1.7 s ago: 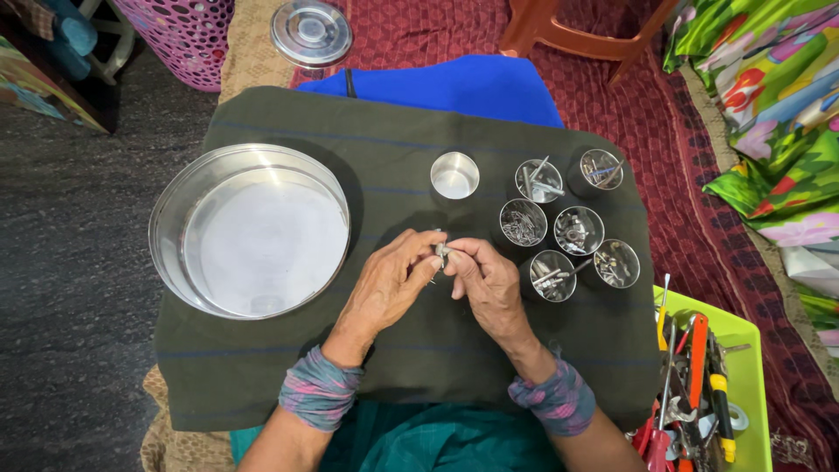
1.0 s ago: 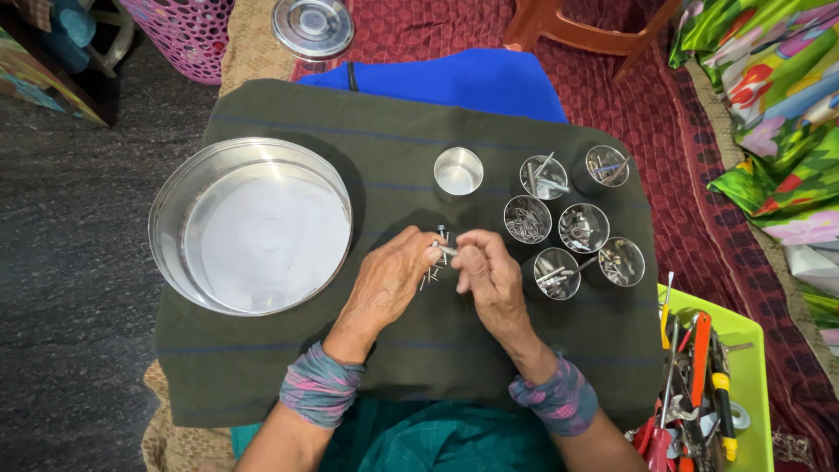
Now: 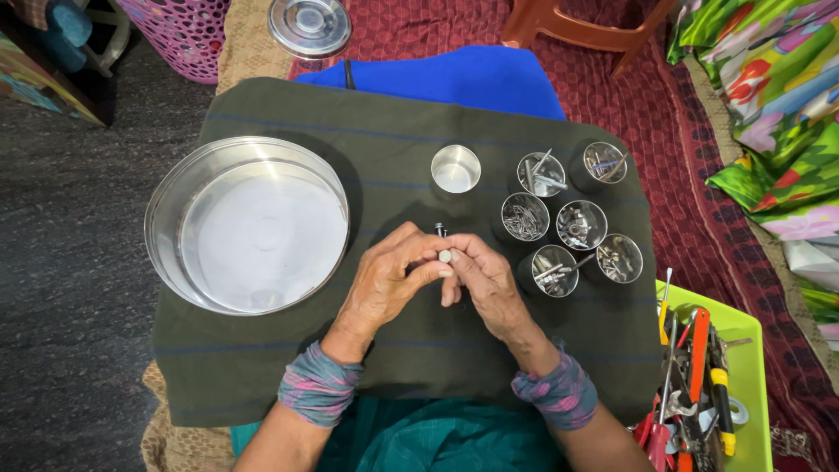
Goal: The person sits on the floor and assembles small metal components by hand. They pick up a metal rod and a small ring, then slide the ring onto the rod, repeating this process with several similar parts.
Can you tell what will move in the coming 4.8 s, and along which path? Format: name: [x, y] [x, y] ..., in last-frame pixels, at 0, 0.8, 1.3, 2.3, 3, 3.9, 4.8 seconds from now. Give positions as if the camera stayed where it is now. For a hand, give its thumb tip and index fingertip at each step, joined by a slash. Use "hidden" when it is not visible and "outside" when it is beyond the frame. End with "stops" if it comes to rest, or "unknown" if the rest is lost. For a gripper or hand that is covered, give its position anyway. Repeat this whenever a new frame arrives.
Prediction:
left hand: [446, 268]/[448, 241] [437, 261]/[442, 242] [437, 264]/[445, 245] [439, 264]/[428, 254] [443, 266]/[436, 251] [445, 274]/[428, 260] [441, 268]/[432, 259]
right hand: [455, 254]/[438, 251] [447, 259]/[449, 257] [457, 253]/[451, 259] [439, 269]/[443, 255] [454, 261]/[452, 259] [446, 267]/[437, 262] [436, 274]/[438, 254]

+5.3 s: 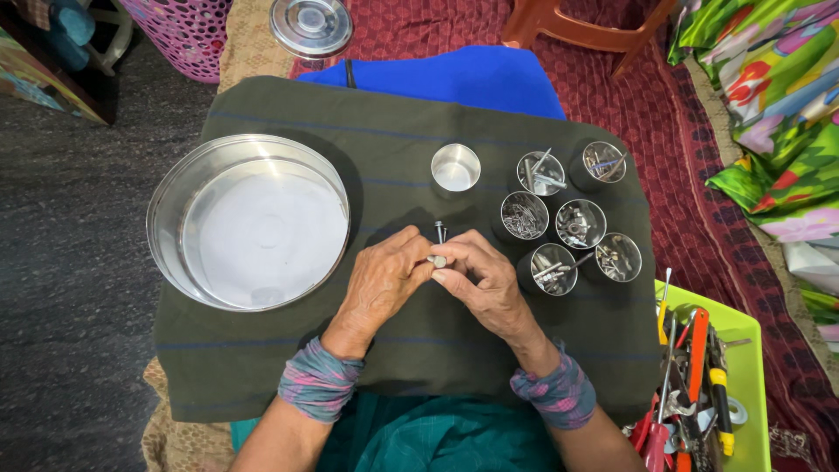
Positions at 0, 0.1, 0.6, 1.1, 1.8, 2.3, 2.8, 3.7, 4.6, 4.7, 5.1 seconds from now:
left hand: [435, 263]/[419, 259] [435, 264]/[420, 259] [437, 260]/[439, 240] [442, 263]/[438, 248] [436, 264]/[430, 254] [438, 268]/[432, 258] [446, 270]/[426, 255] [443, 265]/[442, 253] [441, 259]/[432, 252] stops
right hand: [438, 276]/[434, 252] [439, 274]/[435, 254] [441, 273]/[436, 253] [446, 267]/[440, 252] [441, 274]/[436, 264] [456, 257]/[439, 259] [457, 255]/[450, 245] [460, 248]/[448, 268] [451, 254]/[442, 248] [452, 253]/[444, 252] [456, 250]/[447, 265]

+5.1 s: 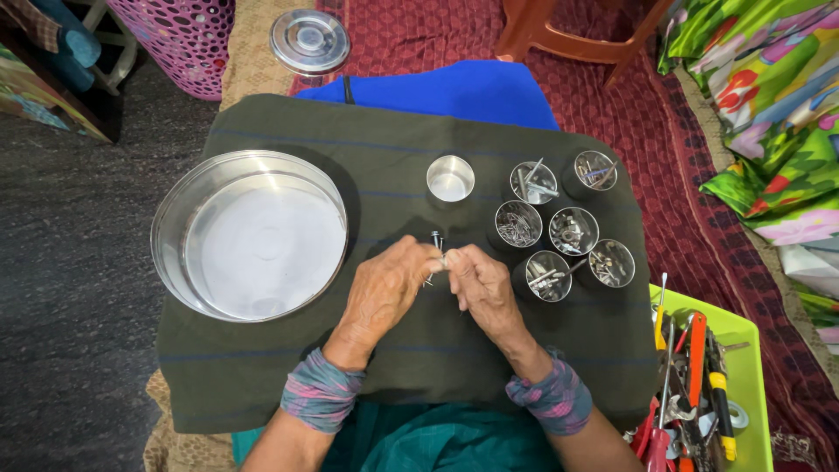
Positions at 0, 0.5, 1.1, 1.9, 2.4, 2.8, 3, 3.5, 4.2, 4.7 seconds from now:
thick silver bolt: [440, 260] [414, 237] [415, 232] [417, 238] [419, 239] [419, 243] [419, 244] [418, 241] [438, 260] [441, 261]
long thin bolt: [435, 241] [435, 241] [435, 241] [435, 241] [435, 241] [435, 241] [437, 250] [442, 281] [440, 287] [440, 287]
left hand: [437, 264]/[433, 257] [404, 236]/[404, 240] [406, 231]/[406, 234] [409, 237]/[408, 240] [411, 239]/[410, 242] [410, 242]/[410, 246] [410, 243]/[410, 247] [408, 237]/[413, 244] [437, 259]/[434, 252] [436, 266]/[434, 258]
right hand: [453, 256]/[446, 271] [452, 366]/[441, 360] [554, 444]/[539, 415] [524, 367]/[532, 367] [530, 366]/[532, 357] [457, 269]/[446, 248] [452, 269]/[430, 244] [453, 269]/[443, 260] [443, 267]/[441, 246] [451, 262]/[449, 258]

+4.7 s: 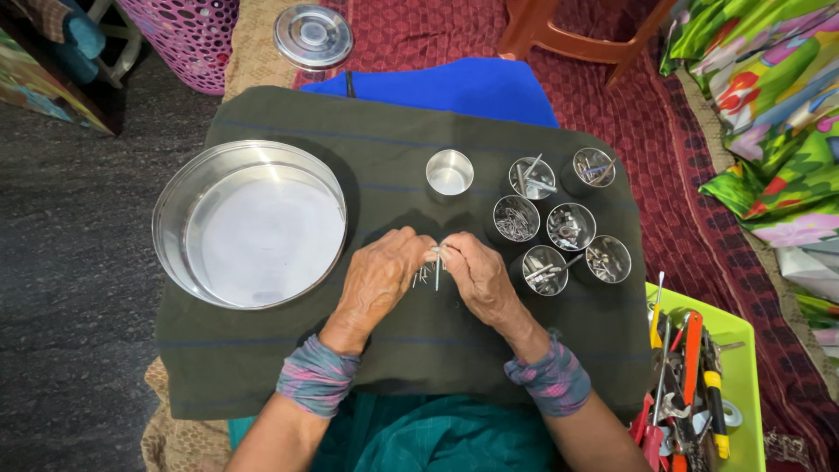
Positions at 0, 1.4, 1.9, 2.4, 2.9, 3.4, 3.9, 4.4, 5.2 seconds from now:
left hand: [431, 254]/[429, 246] [435, 262]/[428, 248] [437, 257]/[429, 249] [428, 250]/[425, 245] [419, 250]/[427, 245] [426, 251]/[427, 228] [429, 251]/[426, 241] [430, 254]/[427, 245] [434, 263]/[431, 252]

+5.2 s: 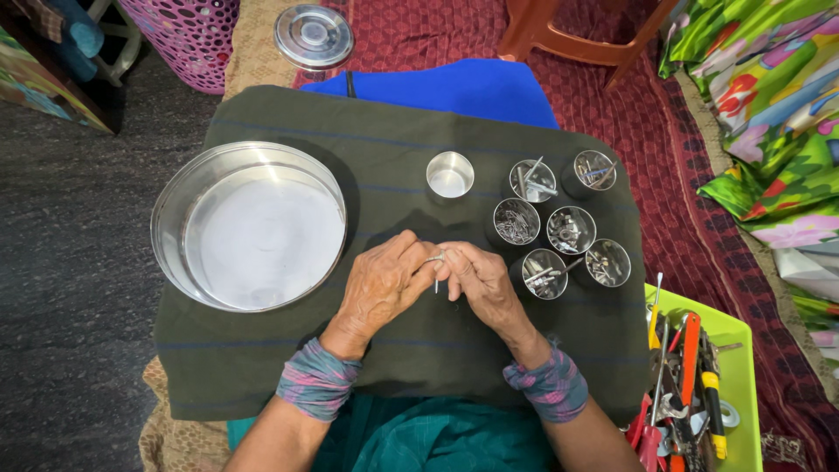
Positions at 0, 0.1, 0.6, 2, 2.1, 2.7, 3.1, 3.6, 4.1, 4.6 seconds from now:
left hand: [437, 266]/[433, 254] [437, 263]/[431, 256] [437, 262]/[431, 251] [441, 264]/[434, 249] [443, 266]/[436, 251] [437, 258]/[432, 249] [430, 249]/[425, 247] [437, 257]/[430, 247] [435, 254]/[426, 249] [443, 261]/[429, 257]
right hand: [452, 254]/[437, 249] [449, 256]/[439, 246] [457, 250]/[443, 245] [457, 247]/[452, 272] [459, 246]/[453, 272] [447, 259]/[440, 246] [459, 250]/[450, 240] [463, 249]/[448, 242] [447, 260]/[441, 246] [455, 251]/[446, 260]

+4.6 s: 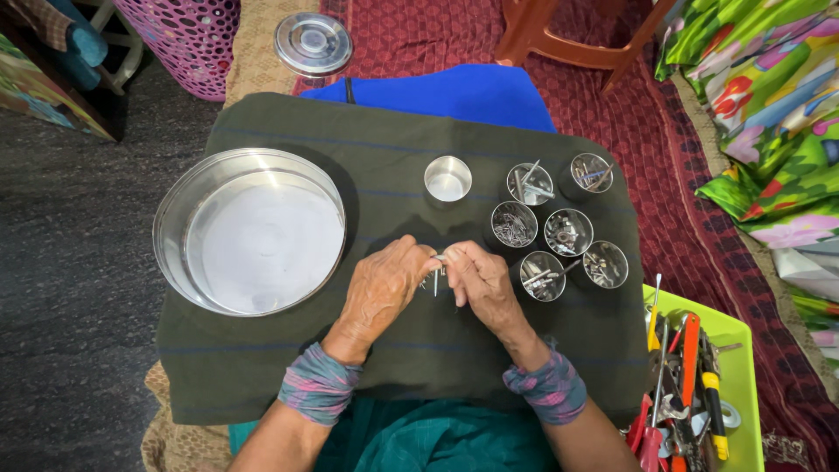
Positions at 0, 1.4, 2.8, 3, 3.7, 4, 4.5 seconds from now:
left hand: [439, 264]/[425, 260] [442, 269]/[431, 256] [429, 262]/[431, 241] [430, 264]/[432, 236] [436, 263]/[431, 252] [438, 265]/[431, 255] [439, 269]/[437, 243]
right hand: [452, 254]/[443, 263] [452, 254]/[436, 246] [444, 260]/[444, 246] [444, 263]/[442, 251] [444, 258]/[448, 257] [448, 256]/[451, 260] [454, 252]/[451, 263]

